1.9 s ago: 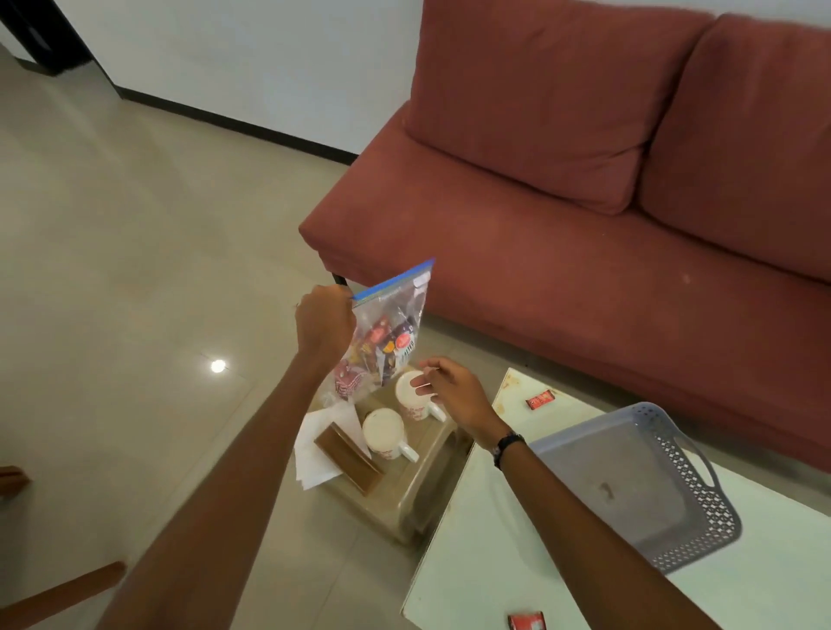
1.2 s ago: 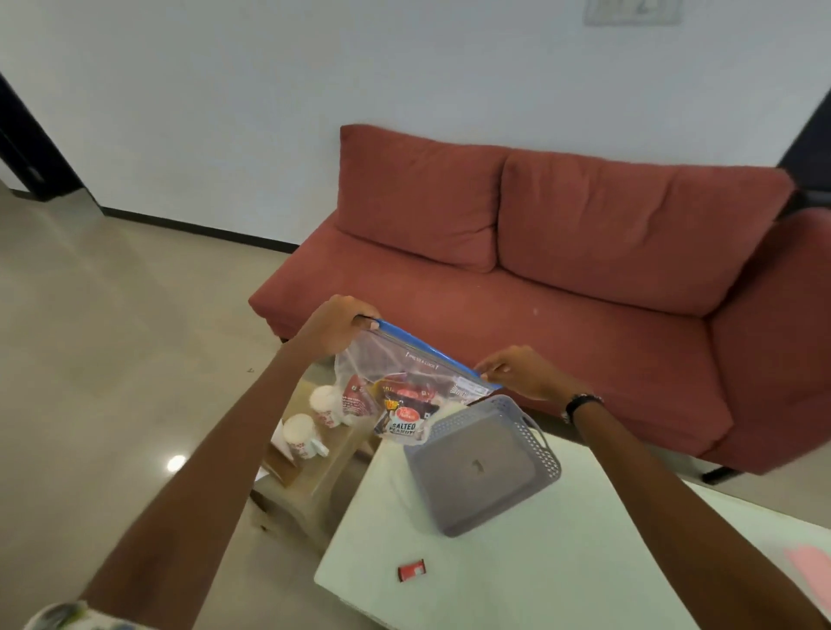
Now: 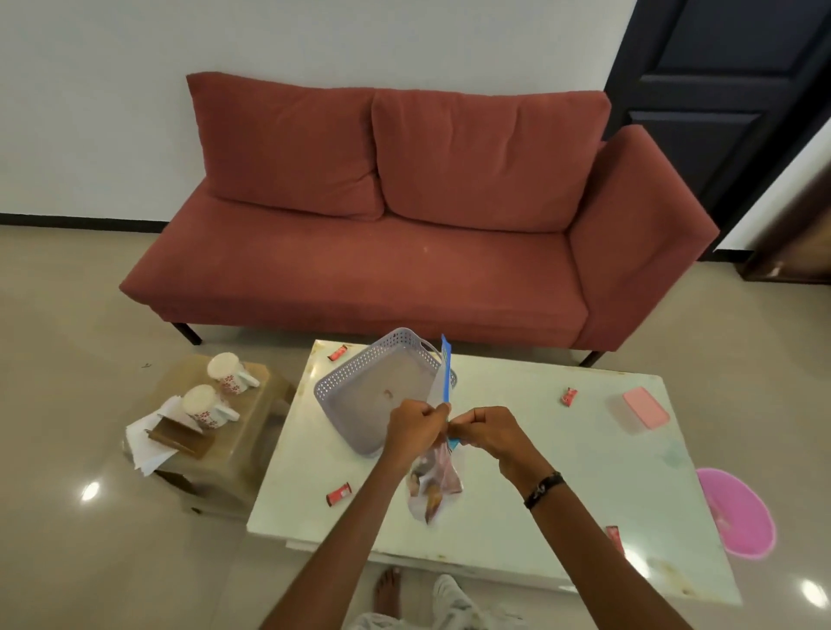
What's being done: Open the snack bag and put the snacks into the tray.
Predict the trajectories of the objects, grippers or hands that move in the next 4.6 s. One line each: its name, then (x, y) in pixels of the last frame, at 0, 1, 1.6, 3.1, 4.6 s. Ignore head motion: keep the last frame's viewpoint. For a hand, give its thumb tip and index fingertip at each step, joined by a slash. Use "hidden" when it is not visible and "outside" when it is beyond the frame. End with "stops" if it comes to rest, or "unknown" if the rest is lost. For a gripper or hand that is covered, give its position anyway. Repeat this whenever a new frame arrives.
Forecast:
clear zip bag with blue seal: (438, 448) (422, 439) (434, 422) (436, 386) (438, 449)
left hand: (444, 401)/(444, 423) (436, 407)/(440, 420) (444, 411)/(449, 428) (435, 408)/(441, 429) (435, 394)/(421, 378)

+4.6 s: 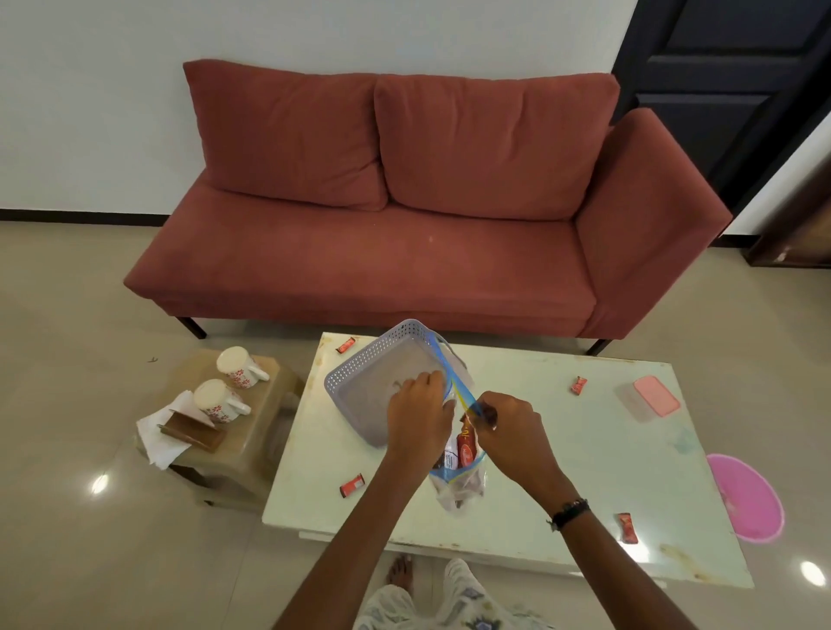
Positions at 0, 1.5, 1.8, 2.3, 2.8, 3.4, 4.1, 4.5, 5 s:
clear zip bag with blue seal: (458, 442) (445, 444) (437, 434) (379, 424) (368, 345) (368, 342) (375, 356) (389, 363) (394, 374)
salted peanuts packet: hidden hidden hidden (378, 392) (380, 267) (421, 324) (415, 335) (414, 327) (414, 327)
red and yellow aloo bhujia packet: (466, 444) (433, 452) (408, 415) (378, 375) (353, 343) (356, 351) (365, 361) (375, 366) (388, 413)
left hand: (455, 387)/(439, 371) (407, 384)/(409, 397) (387, 387)/(390, 394) (329, 372)/(336, 379) (314, 314)/(324, 326) (323, 327)/(330, 336) (336, 342)/(344, 348) (350, 342)/(354, 350) (354, 358)/(353, 359)
right hand: (477, 411)/(482, 420) (472, 390)/(469, 394) (403, 446)/(411, 453) (394, 377)/(398, 375) (403, 248)/(402, 246) (433, 310)/(431, 310) (432, 319)/(431, 312) (382, 365)/(384, 369) (381, 405)/(388, 404)

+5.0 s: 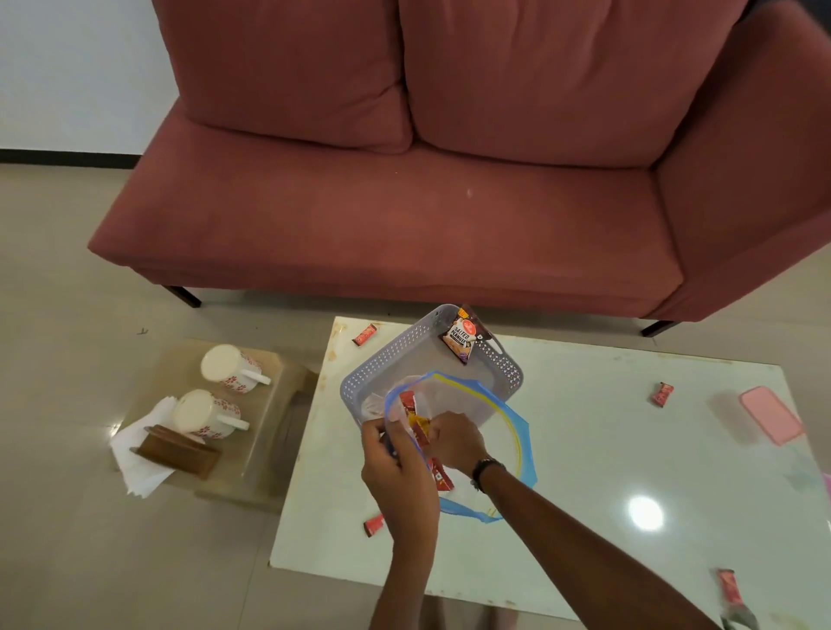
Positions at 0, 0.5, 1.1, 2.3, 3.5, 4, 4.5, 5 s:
clear zip bag with blue seal: (457, 442) (451, 441) (433, 396) (466, 413) (443, 405) (415, 388) (418, 395) (423, 384)
red and yellow aloo bhujia packet: (435, 465) (447, 401) (504, 310) (497, 360) stops
red and yellow aloo bhujia packet: hidden hidden (421, 413) (438, 413) (431, 352) (478, 299) (465, 362) (466, 365)
left hand: (394, 416)/(390, 411) (377, 398)/(384, 405) (375, 386)/(380, 396) (412, 389)/(416, 396) (380, 378)/(375, 386) (364, 381)/(362, 389) (366, 384)/(365, 392) (369, 385)/(377, 391)
right hand: (423, 448)/(433, 447) (453, 374)/(465, 376) (519, 287)/(527, 287) (449, 406)/(442, 405) (448, 335)/(462, 331) (495, 295)/(496, 292) (480, 369)/(479, 363) (458, 449)/(473, 386)

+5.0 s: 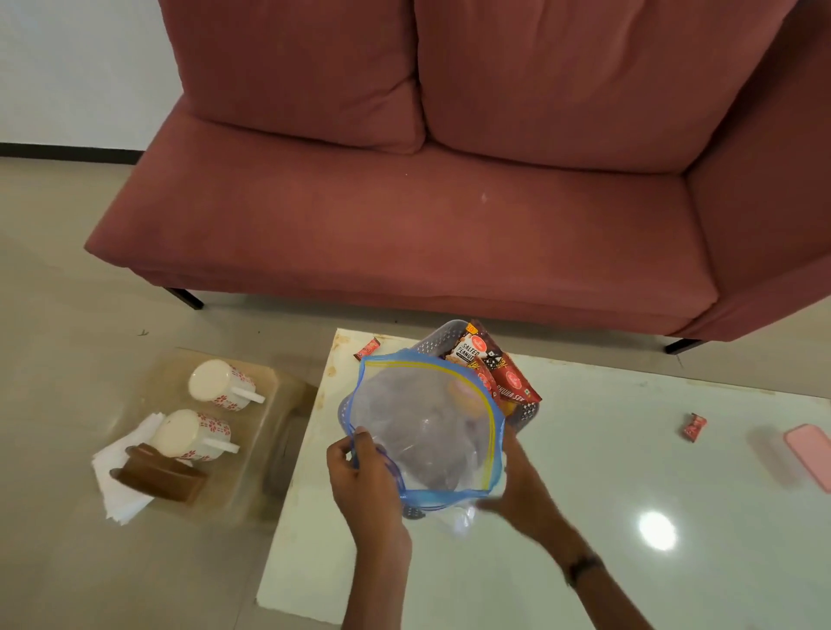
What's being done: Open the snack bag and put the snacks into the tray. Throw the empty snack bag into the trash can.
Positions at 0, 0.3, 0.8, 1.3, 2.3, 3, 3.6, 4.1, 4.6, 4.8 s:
clear zip bag with blue seal: (426, 429) (457, 434) outside outside outside outside outside outside stops
left hand: (363, 427)/(371, 437) (388, 428)/(399, 442) (515, 593)/(509, 553) outside outside outside outside outside (768, 610)/(771, 598) (725, 610)/(729, 597)
right hand: (465, 497)/(484, 422) (477, 513)/(480, 479) outside/(719, 598) outside outside outside outside outside outside/(828, 581) (798, 599)/(775, 573)

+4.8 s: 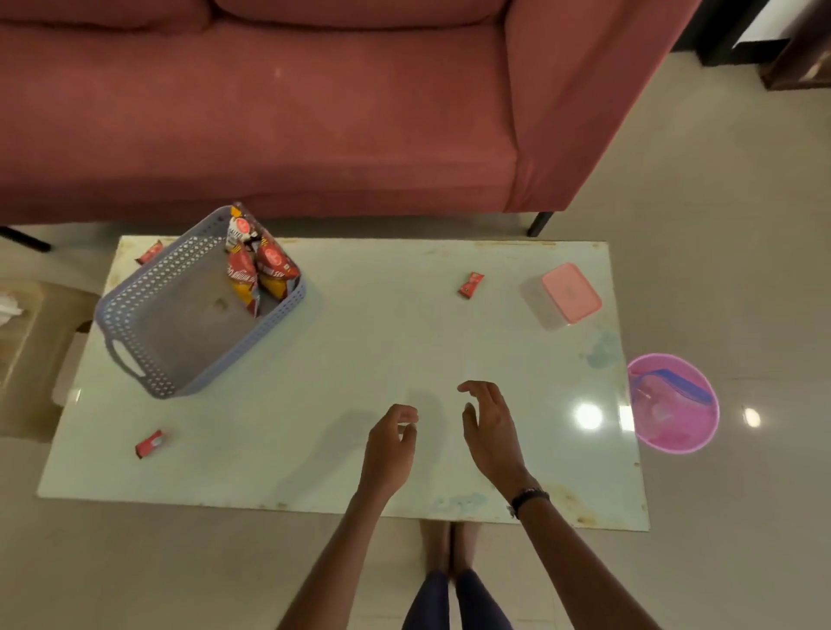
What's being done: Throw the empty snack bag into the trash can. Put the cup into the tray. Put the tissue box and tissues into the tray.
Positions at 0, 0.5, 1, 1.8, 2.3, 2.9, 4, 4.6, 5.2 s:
white mug with red flowers: outside outside outside outside (33, 259) (211, 315) (237, 314) stops
white mug with red flowers: outside outside outside outside outside (182, 282) (201, 282) stops
left hand: (407, 425)/(418, 415) (295, 392)/(304, 379) (24, 380)/(29, 366) outside outside (152, 300)/(161, 301) (79, 311)/(91, 301) outside outside
right hand: (473, 406)/(460, 388) (363, 353)/(347, 341) (87, 327)/(78, 318) outside (31, 301)/(22, 311) (173, 346)/(166, 344) (132, 343)/(130, 334) outside outside

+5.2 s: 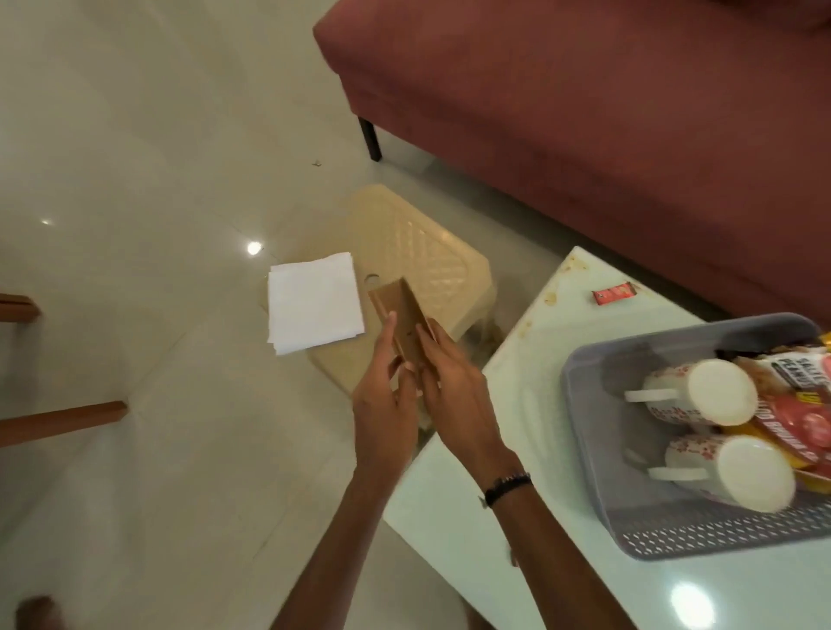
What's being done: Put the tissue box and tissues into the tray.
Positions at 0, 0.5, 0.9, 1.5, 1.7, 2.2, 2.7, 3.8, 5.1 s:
brown wooden tissue holder: (405, 325) (638, 425) (628, 429) (615, 435) stops
stack of white tissues: (314, 303) (314, 303) (314, 303) (314, 303) (314, 303) (311, 299) (395, 352) (623, 420) (640, 444)
left hand: (407, 358)/(393, 310) (675, 476)/(656, 423) unknown
right hand: (417, 361)/(417, 320) (653, 484)/(661, 441) unknown

